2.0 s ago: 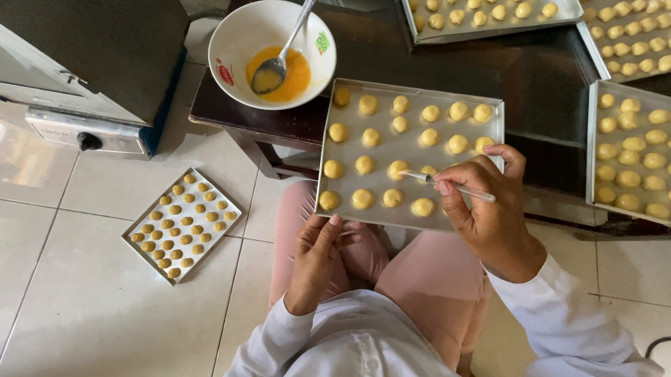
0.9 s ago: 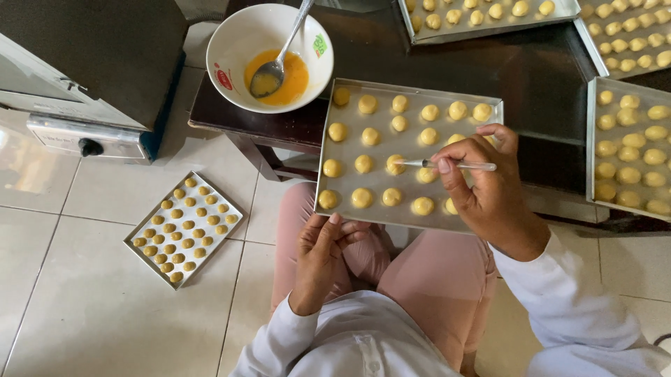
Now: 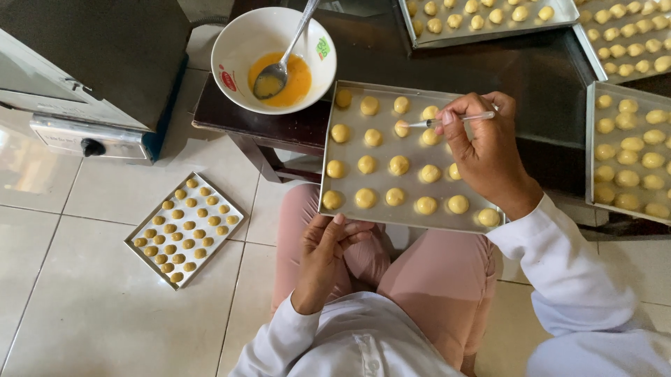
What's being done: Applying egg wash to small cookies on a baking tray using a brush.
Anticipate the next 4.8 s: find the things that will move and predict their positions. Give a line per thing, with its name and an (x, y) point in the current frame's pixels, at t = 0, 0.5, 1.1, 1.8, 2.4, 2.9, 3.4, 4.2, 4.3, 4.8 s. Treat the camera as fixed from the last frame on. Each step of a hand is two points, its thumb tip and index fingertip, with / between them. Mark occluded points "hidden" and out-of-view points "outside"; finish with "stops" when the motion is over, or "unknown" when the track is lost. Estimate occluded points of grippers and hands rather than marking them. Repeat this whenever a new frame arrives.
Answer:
small clear-handled brush: (449, 120) (449, 125) (454, 125) (447, 132) (462, 129) (503, 142) (443, 114) (443, 109) (438, 111) (445, 124)
left hand: (338, 219)/(344, 206) (338, 222)/(344, 208) (336, 221)/(341, 207) (338, 221)/(344, 205) (339, 220)/(344, 205) (339, 220)/(350, 212) (343, 232)/(351, 225) (343, 230)/(352, 220) stops
right hand: (443, 111)/(439, 121) (446, 116)/(440, 125) (451, 119)/(448, 121) (441, 124)/(442, 131) (462, 126)/(451, 130) (497, 139)/(500, 139) (435, 108)/(436, 113) (433, 102)/(436, 110) (428, 106)/(431, 117) (439, 118)/(445, 123)

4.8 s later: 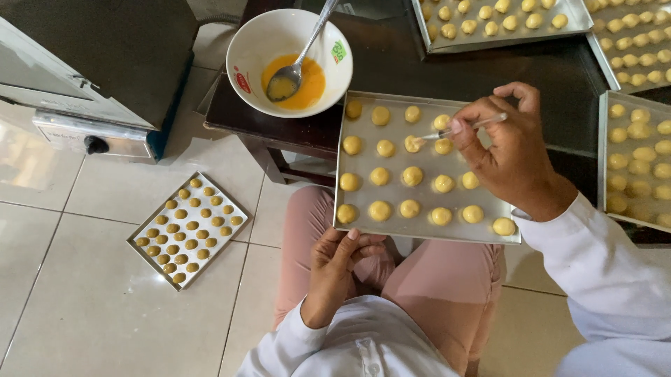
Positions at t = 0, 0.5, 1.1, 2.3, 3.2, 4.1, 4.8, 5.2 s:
small clear-handled brush: (460, 129) (349, 49) (406, 38) (473, 129) (473, 93) (463, 92) (468, 85) (456, 91)
right hand: (454, 123)/(460, 128) (334, 47)/(343, 53) (402, 23)/(406, 32) (467, 126)/(464, 125) (469, 85)/(463, 85) (458, 86)/(454, 91) (463, 77)/(460, 79) (452, 85)/(446, 90)

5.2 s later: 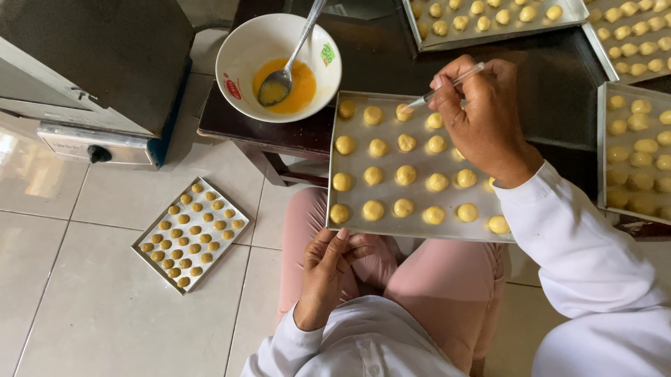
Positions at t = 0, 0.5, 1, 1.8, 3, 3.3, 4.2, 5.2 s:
small clear-handled brush: (443, 88) (444, 69) (318, 61) (490, 71) (485, 101) (477, 106) (471, 94) (474, 93)
left hand: (340, 234)/(354, 225) (340, 235)/(354, 226) (341, 234)/(356, 223) (361, 242)/(362, 216) (362, 232)/(366, 217) stops
right hand: (439, 82)/(434, 88) (439, 58)/(438, 65) (307, 54)/(313, 56) (494, 57)/(490, 66) (482, 96)/(481, 94) (475, 104)/(473, 104) (469, 91)/(463, 96) (471, 87)/(464, 92)

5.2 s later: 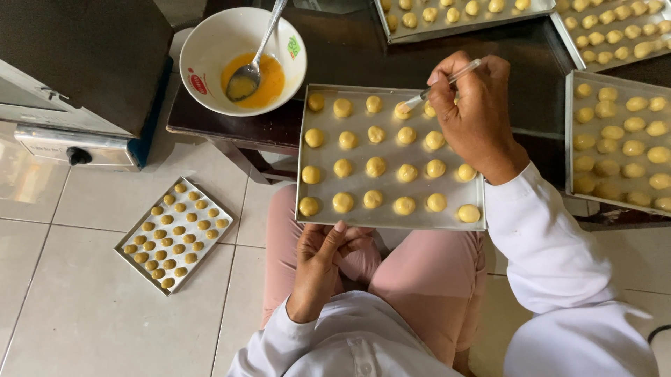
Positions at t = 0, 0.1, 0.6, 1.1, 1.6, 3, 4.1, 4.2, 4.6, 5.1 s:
small clear-handled brush: (440, 86) (440, 84) (444, 77) (442, 77) (450, 80) (451, 101) (296, 38) (311, 32) (396, 34) (481, 86)
right hand: (437, 80)/(431, 85) (431, 75)/(442, 94) (433, 65)/(439, 74) (433, 68)/(439, 82) (443, 71)/(448, 81) (446, 94)/(443, 100) (278, 21)/(293, 30) (295, 18)/(312, 32) (415, 5)/(414, 20) (478, 77)/(473, 86)

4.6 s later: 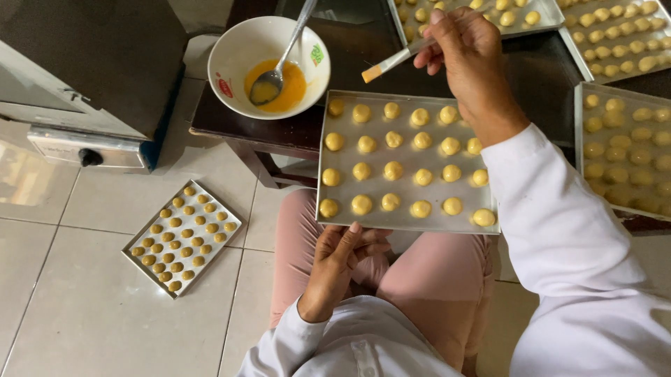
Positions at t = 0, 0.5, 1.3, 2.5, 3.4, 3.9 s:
small clear-handled brush: (416, 46) (496, 97) (494, 85) (487, 89) (490, 92) (408, 57)
right hand: (437, 19)/(434, 33) (494, 88)/(488, 96) (495, 81)/(486, 84) (488, 81)/(480, 85) (490, 85)/(483, 88) (393, 53)/(396, 56)

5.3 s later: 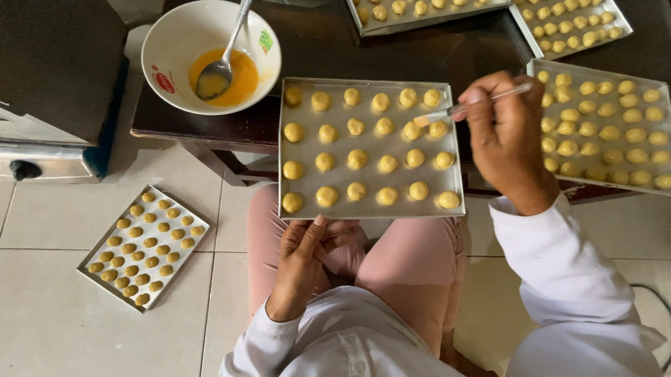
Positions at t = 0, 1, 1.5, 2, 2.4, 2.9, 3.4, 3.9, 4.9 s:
small clear-handled brush: (473, 105) (462, 113) (472, 105) (464, 112) (467, 77) (268, 41) (317, 45) (476, 127) (469, 149)
left hand: (318, 221)/(332, 211) (316, 221)/(326, 206) (317, 221)/(326, 206) (318, 219)/(327, 204) (321, 220)/(335, 211) (325, 225)/(338, 209) (323, 223)/(338, 208) (322, 225)/(332, 212) (314, 229)/(317, 215)
right hand: (472, 91)/(462, 101) (459, 99)/(453, 110) (468, 93)/(461, 105) (457, 103)/(456, 112) (463, 64)/(458, 77) (250, 37)/(263, 41) (320, 20)/(325, 38) (485, 113)/(472, 122) (465, 140)/(457, 146)

